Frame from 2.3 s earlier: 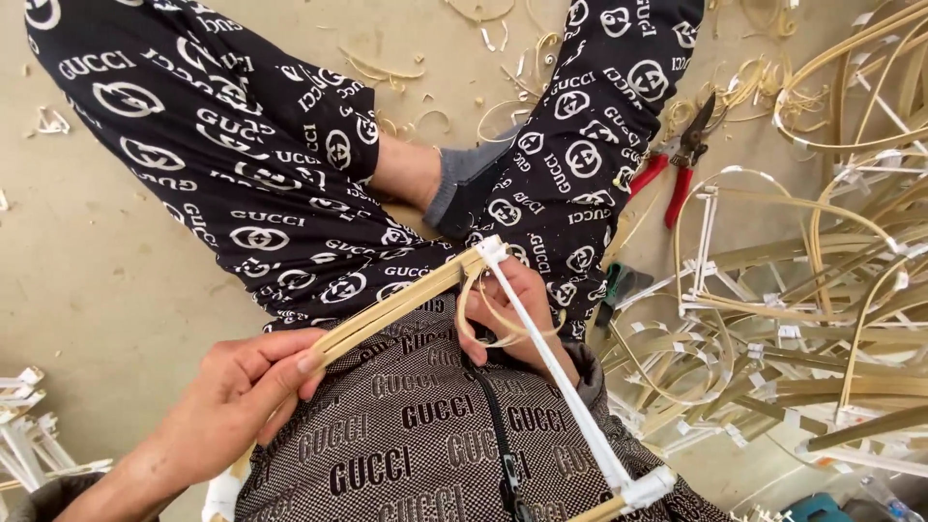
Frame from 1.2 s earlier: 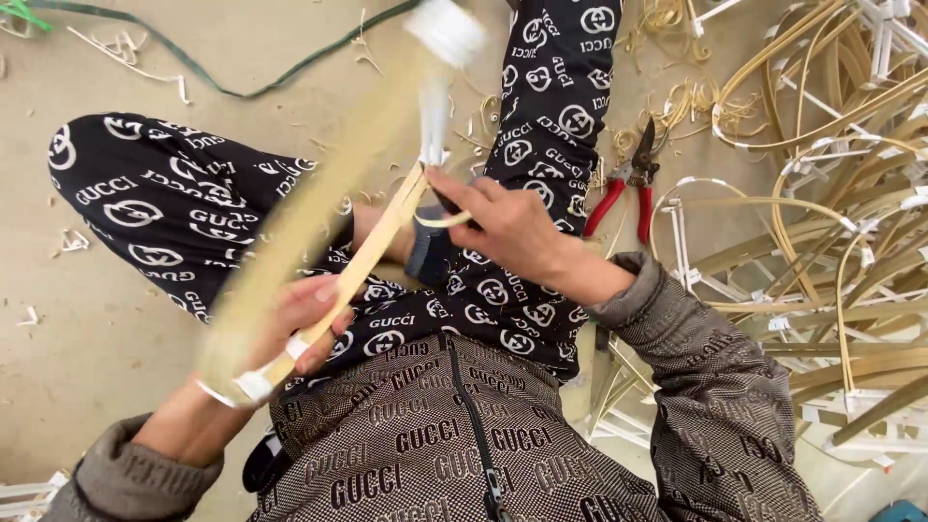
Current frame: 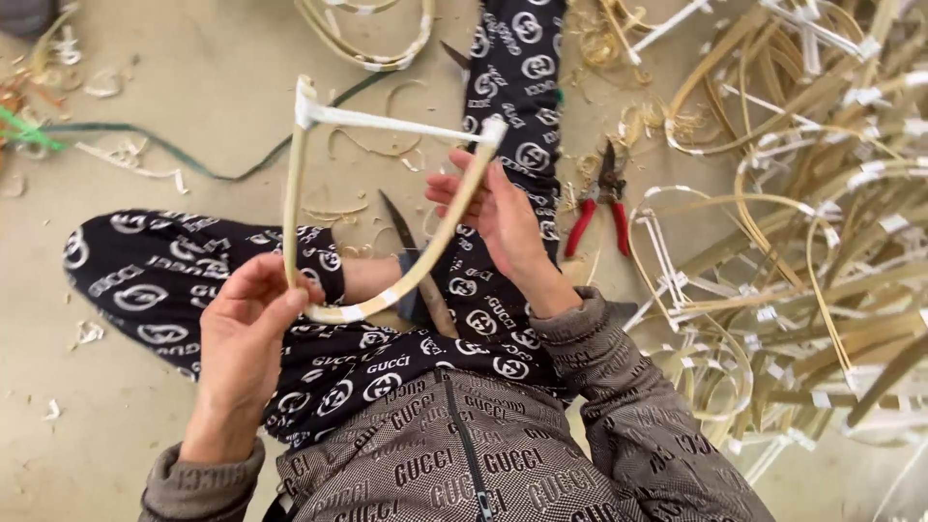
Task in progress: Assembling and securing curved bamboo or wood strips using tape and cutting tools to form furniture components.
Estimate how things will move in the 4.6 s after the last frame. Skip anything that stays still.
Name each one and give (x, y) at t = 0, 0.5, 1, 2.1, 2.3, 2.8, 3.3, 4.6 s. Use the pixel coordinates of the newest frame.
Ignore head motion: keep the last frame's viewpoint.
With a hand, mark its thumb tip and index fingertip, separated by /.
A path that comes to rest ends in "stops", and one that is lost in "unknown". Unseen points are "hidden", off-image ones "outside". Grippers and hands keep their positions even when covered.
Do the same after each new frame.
U-shaped bamboo frame with white crossbar: (384, 210) (415, 246) (426, 221) (307, 273) (316, 272) (333, 279) (366, 304) (400, 329)
red-handled pruning shears: (605, 199) (605, 199) (605, 199) (579, 191) (624, 177) (536, 240) (500, 223) (514, 223)
left hand: (300, 292)/(291, 261) (358, 366)/(360, 340) (341, 184)/(326, 125) (339, 237)/(354, 211) (345, 244)/(361, 212) (362, 255)/(377, 224) (369, 255)/(383, 229) (407, 250)/(426, 232)
right hand: (493, 167)/(450, 157) (481, 177)/(460, 151) (513, 208)/(495, 182) (571, 197)/(583, 191) (613, 195)/(593, 173) (555, 228)/(531, 188) (495, 247)/(500, 198) (512, 242)/(523, 184)

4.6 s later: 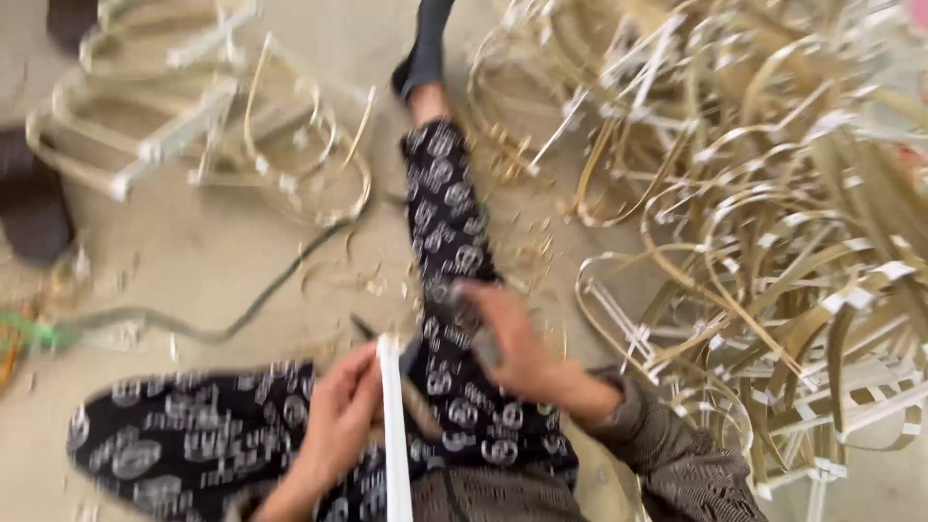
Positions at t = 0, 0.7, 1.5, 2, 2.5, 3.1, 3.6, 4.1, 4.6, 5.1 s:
U-shaped bamboo frame with white crossbar: (392, 442) (398, 513) (398, 497) (300, 410) (339, 342) hidden hidden hidden hidden hidden
red-handled pruning shears: (467, 322) (477, 335) (469, 362) (477, 391) (483, 421) stops
bunch of bamboo shavings: (508, 157) (508, 157) (508, 157) (508, 157) (508, 157) (508, 157) (508, 157) (528, 134) (515, 289) (515, 289)
left hand: (384, 368)/(400, 349) (409, 367)/(423, 342) (425, 374)/(441, 349) (282, 327)/(294, 321) (253, 302)/(259, 292) (237, 318)/(233, 295) (262, 314)/(259, 294) (262, 319)/(260, 300) (298, 266)/(289, 243) (259, 175)/(226, 154)
right hand: (470, 338)/(462, 290) (486, 359)/(469, 304) (467, 379)/(465, 333) (481, 433)/(485, 361) (417, 353)/(407, 323) (606, 110)/(606, 102) (478, 185)/(492, 143) (478, 190)/(488, 156) (526, 209)/(534, 199) (535, 298)/(534, 286)

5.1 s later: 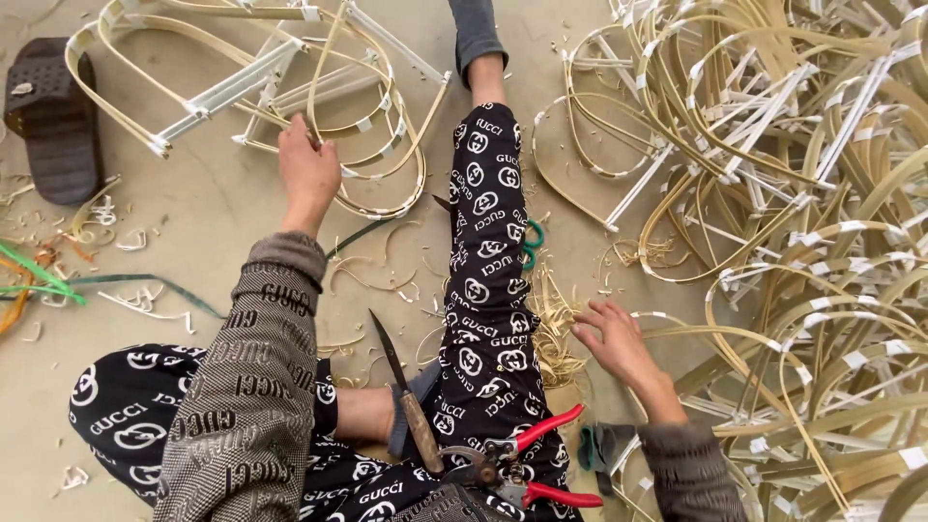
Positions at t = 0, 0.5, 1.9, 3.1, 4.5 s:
U-shaped bamboo frame with white crossbar: (374, 99) (382, 213) outside outside outside
red-handled pruning shears: (510, 464) (510, 464) (523, 454) (516, 429) (498, 454)
left hand: (327, 142)/(299, 113) (363, 295)/(375, 262) (402, 418)/(419, 391) (458, 438)/(478, 425) (450, 453)/(470, 432)
right hand: (575, 328)/(576, 313) (532, 355)/(525, 323) (451, 474)/(450, 433) (559, 414)/(565, 377) (510, 476)/(505, 409)

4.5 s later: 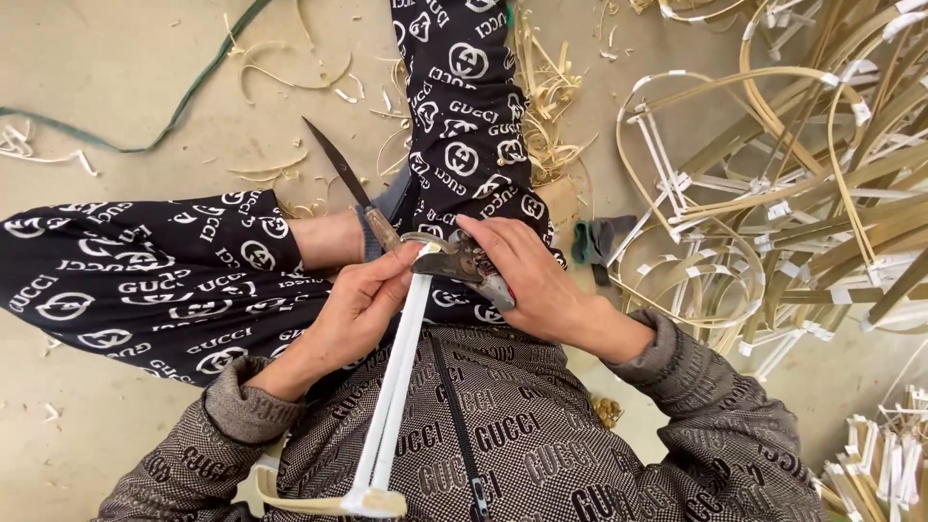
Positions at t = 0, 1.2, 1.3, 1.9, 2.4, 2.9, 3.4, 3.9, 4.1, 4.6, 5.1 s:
U-shaped bamboo frame with white crossbar: (355, 413) (280, 233) (272, 245) (345, 386) (358, 410) (243, 304) (56, 210) outside (64, 261) (380, 231) (380, 252)
knife with wooden handle: (367, 206) (367, 206) (367, 206) (367, 206) (367, 206) (367, 206) (375, 211) (350, 210) (381, 328) (446, 282) (476, 367)
red-handled pruning shears: (467, 264) (478, 182) (464, 163) (421, 200) (440, 234) (491, 271) stops
left hand: (412, 275)/(432, 248) (165, 206)/(138, 140) (174, 262)/(117, 175) (382, 238)/(394, 204) (364, 246)/(380, 210) (244, 184)/(241, 147) outside (16, 411)/outside (142, 413)/(20, 463) (241, 306)/(270, 257) (333, 285)/(352, 247)
right hand: (486, 283)/(464, 213) (449, 247)/(436, 201) (425, 226)/(419, 185) (406, 251)/(405, 206) (472, 234)/(463, 173) (503, 313)/(494, 225) (342, 193)/(326, 138) (323, 176)/(294, 154) (328, 257)/(280, 204) (367, 209)/(352, 211) (394, 315)/(371, 304)

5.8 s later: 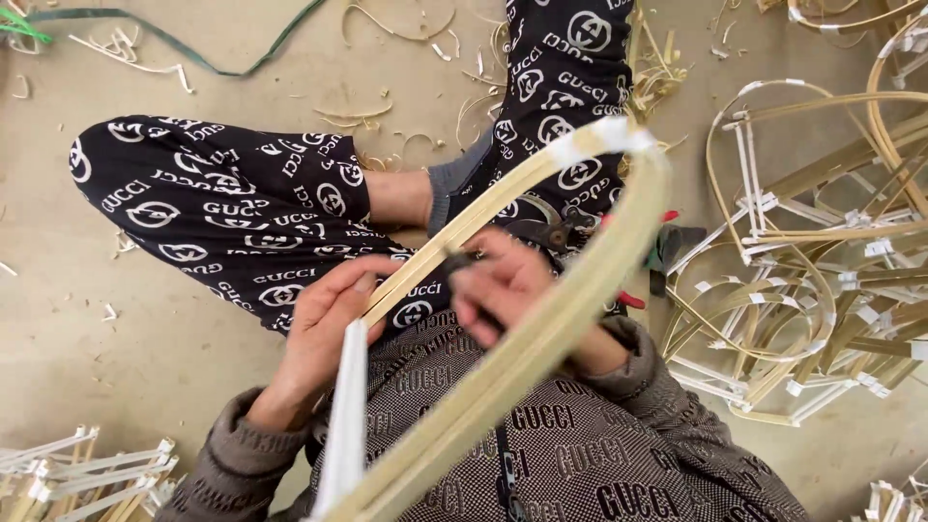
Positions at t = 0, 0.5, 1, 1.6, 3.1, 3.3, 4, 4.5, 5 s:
U-shaped bamboo frame with white crossbar: (486, 334) (603, 327) (491, 363) (591, 348) (555, 331) (549, 339) (568, 335) (506, 390) (465, 396)
knife with wooden handle: (500, 312) (437, 326) (535, 290) (420, 360) (446, 348) (452, 321) (447, 339) (455, 334) (479, 319)
left hand: (363, 281)/(395, 267) (382, 243)/(412, 232) (342, 299)/(372, 294) (379, 278)/(414, 278) (354, 284)/(385, 275) (356, 285)/(388, 277) (392, 283)/(421, 279) (363, 339)/(391, 337) (333, 357)/(358, 352)
right hand: (464, 278)/(450, 250) (422, 319)/(410, 248) (504, 249)/(501, 222) (423, 341)/(407, 271) (446, 302)/(426, 260) (449, 292)/(434, 240) (446, 305)/(436, 241) (456, 310)/(448, 287) (482, 282)/(483, 284)

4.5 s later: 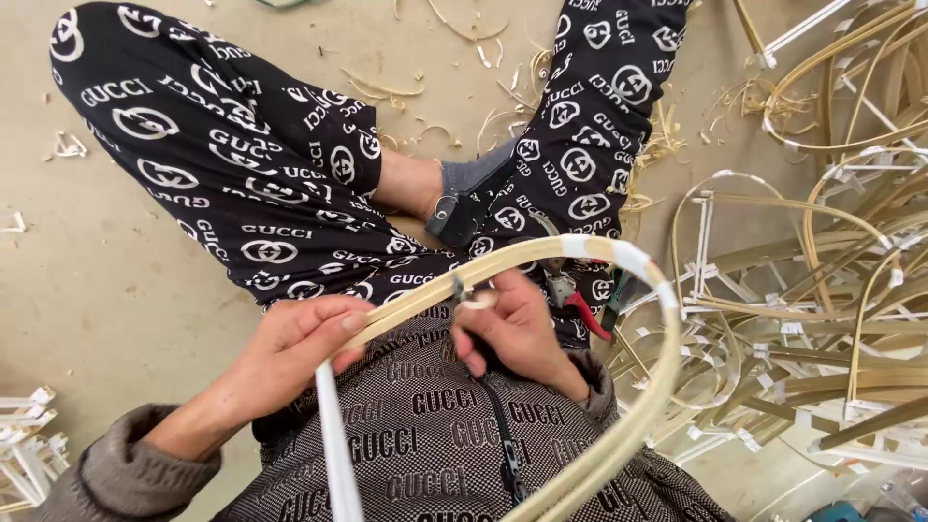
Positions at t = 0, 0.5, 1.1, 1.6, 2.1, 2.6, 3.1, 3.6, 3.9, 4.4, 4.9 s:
U-shaped bamboo frame with white crossbar: (493, 399) (441, 397) (513, 385) (449, 401) (495, 380) (456, 389) (453, 393) (406, 423) (417, 407) (414, 421) (399, 399)
knife with wooden handle: (481, 334) (506, 324) (474, 333) (499, 329) (477, 325) (506, 320) (468, 332) (471, 337) (457, 332) (468, 336) (454, 334)
left hand: (358, 317)/(384, 322) (313, 328)/(336, 329) (366, 311)/(388, 319) (313, 349)/(337, 355) (345, 320)/(373, 318) (319, 342)/(353, 333) (420, 285)/(452, 275) (371, 328)/(411, 296) (382, 312)/(419, 286) (376, 330)/(413, 298) (382, 316)/(412, 288)
right hand: (465, 310)/(459, 286) (493, 289)/(492, 291) (461, 300)/(455, 278) (486, 288)/(483, 291) (463, 304)/(450, 263) (488, 277)/(484, 266) (450, 296)/(444, 238) (448, 305)/(429, 282) (441, 306)/(434, 248) (450, 303)/(432, 281) (433, 306)/(418, 268)

